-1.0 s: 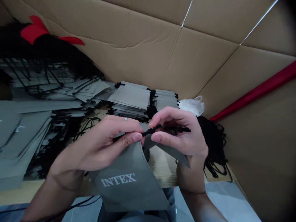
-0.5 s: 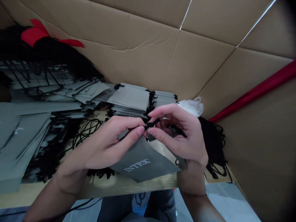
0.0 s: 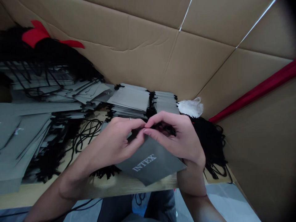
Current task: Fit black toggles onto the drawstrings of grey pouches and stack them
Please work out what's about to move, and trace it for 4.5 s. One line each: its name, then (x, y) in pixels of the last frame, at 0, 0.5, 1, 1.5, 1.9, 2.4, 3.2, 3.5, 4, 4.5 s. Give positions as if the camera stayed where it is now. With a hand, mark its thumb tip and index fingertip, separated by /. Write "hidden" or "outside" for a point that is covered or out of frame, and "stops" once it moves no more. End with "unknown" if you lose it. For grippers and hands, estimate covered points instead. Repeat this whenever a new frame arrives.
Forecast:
grey INTEX drawstring pouch: (147, 159) (146, 159) (145, 157) (136, 152) (139, 155) (144, 152) (141, 172) (141, 165) (138, 176) (131, 183)
left hand: (144, 130)/(143, 139) (146, 130)/(141, 141) (144, 134)/(135, 146) (140, 120)/(142, 130) (139, 118)/(142, 127) (149, 117)/(147, 120) (144, 115)/(143, 130) (152, 123)/(145, 131) (148, 119)/(140, 134) (144, 119)/(133, 136)
right hand: (143, 135)/(147, 131) (140, 132)/(147, 130) (147, 135)/(153, 129) (158, 111)/(155, 111) (145, 138)/(153, 133) (153, 136)/(161, 139) (159, 123)/(154, 99) (155, 129)/(149, 97) (149, 123)/(153, 122) (156, 120)/(156, 124)

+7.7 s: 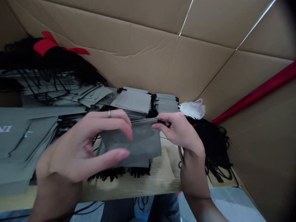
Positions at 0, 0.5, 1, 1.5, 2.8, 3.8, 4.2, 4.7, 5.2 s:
grey INTEX drawstring pouch: (134, 143) hidden (140, 153) hidden hidden (128, 148) stops
left hand: (136, 151)/(132, 143) (141, 122)/(145, 122) (151, 126)/(152, 122) (132, 114)/(131, 118) (112, 133)/(112, 130) (114, 133)/(110, 129) (107, 129)/(102, 122) (133, 108)/(137, 108) (143, 101)/(148, 113)
right hand: (152, 123)/(164, 130) (154, 124)/(152, 124) (160, 117)/(158, 120) (157, 116)/(163, 107) (155, 128)/(161, 133) (146, 143)/(148, 137) (153, 134)/(156, 129) (162, 123)/(164, 118) (170, 108)/(167, 107)

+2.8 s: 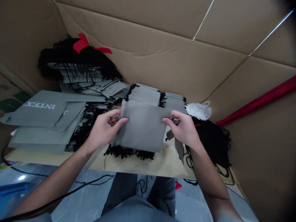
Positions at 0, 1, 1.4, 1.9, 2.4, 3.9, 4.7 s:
grey INTEX drawstring pouch: (142, 126) (138, 132) (139, 131) (139, 131) (139, 131) hidden hidden
grey INTEX drawstring pouch: (174, 105) (174, 105) (174, 105) (175, 108) (173, 104) (157, 121) (155, 131)
left hand: (127, 119)/(126, 117) (125, 123)/(121, 119) (120, 117)/(116, 111) (147, 100)/(149, 101) (155, 95)/(157, 107) (154, 118)/(163, 107) (159, 112)/(161, 110)
right hand: (161, 119)/(166, 125) (151, 135)/(153, 131) (158, 128)/(161, 125) (167, 120)/(169, 115) (176, 106)/(174, 105) (167, 112)/(163, 109) (162, 113)/(163, 110)

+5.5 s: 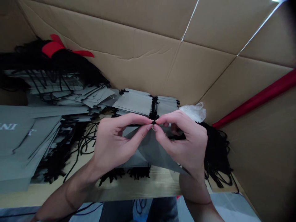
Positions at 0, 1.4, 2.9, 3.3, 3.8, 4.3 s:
grey INTEX drawstring pouch: (150, 149) (155, 164) (154, 163) (154, 160) (145, 172) (137, 169)
left hand: (150, 126)/(153, 124) (149, 139)/(154, 139) (146, 138)/(150, 138) (154, 134)/(157, 123) (153, 128)/(155, 133) (150, 130)/(151, 136)
right hand: (157, 125)/(156, 125) (158, 135)/(157, 135) (156, 138)/(156, 137) (159, 128)/(161, 128) (157, 128)/(158, 123) (159, 128)/(160, 129)

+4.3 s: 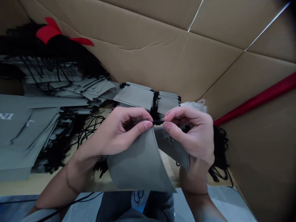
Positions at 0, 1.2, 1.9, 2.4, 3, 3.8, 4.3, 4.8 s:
grey INTEX drawstring pouch: (139, 162) (129, 163) (130, 165) (135, 152) (130, 167) (133, 161) (126, 174) (125, 174)
left hand: (152, 124)/(153, 130) (151, 127)/(147, 135) (151, 124)/(146, 134) (149, 122)/(147, 131) (149, 116)/(147, 126) (152, 129)/(141, 141) (149, 129)/(131, 144) (153, 130)/(146, 141)
right hand: (162, 122)/(163, 123) (149, 137)/(152, 120) (145, 133)/(157, 128) (144, 135)/(154, 126) (151, 124)/(154, 120) (158, 120)/(167, 138) (169, 112)/(169, 135) (142, 143)/(150, 130)

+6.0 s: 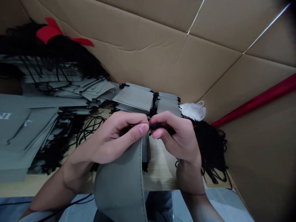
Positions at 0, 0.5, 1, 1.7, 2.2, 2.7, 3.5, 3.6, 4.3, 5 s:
grey INTEX drawstring pouch: (120, 180) (121, 181) (126, 176) (143, 139) (148, 148) (153, 149) (150, 154) (148, 154) (147, 147) (135, 161)
left hand: (152, 125)/(144, 140) (153, 131)/(152, 144) (149, 129)/(140, 142) (140, 134)/(142, 117) (151, 126)/(155, 122) (156, 124)/(154, 120) (159, 125)/(156, 122) (159, 126)/(156, 123) (153, 121)/(155, 125) (152, 126)/(144, 139)
right hand: (147, 136)/(148, 128) (162, 124)/(162, 146) (153, 133)/(151, 117) (151, 124)/(157, 123) (151, 125)/(155, 121) (154, 120)/(155, 117) (148, 128)/(157, 127) (150, 125)/(158, 132) (155, 120)/(162, 120) (147, 133)/(152, 127)

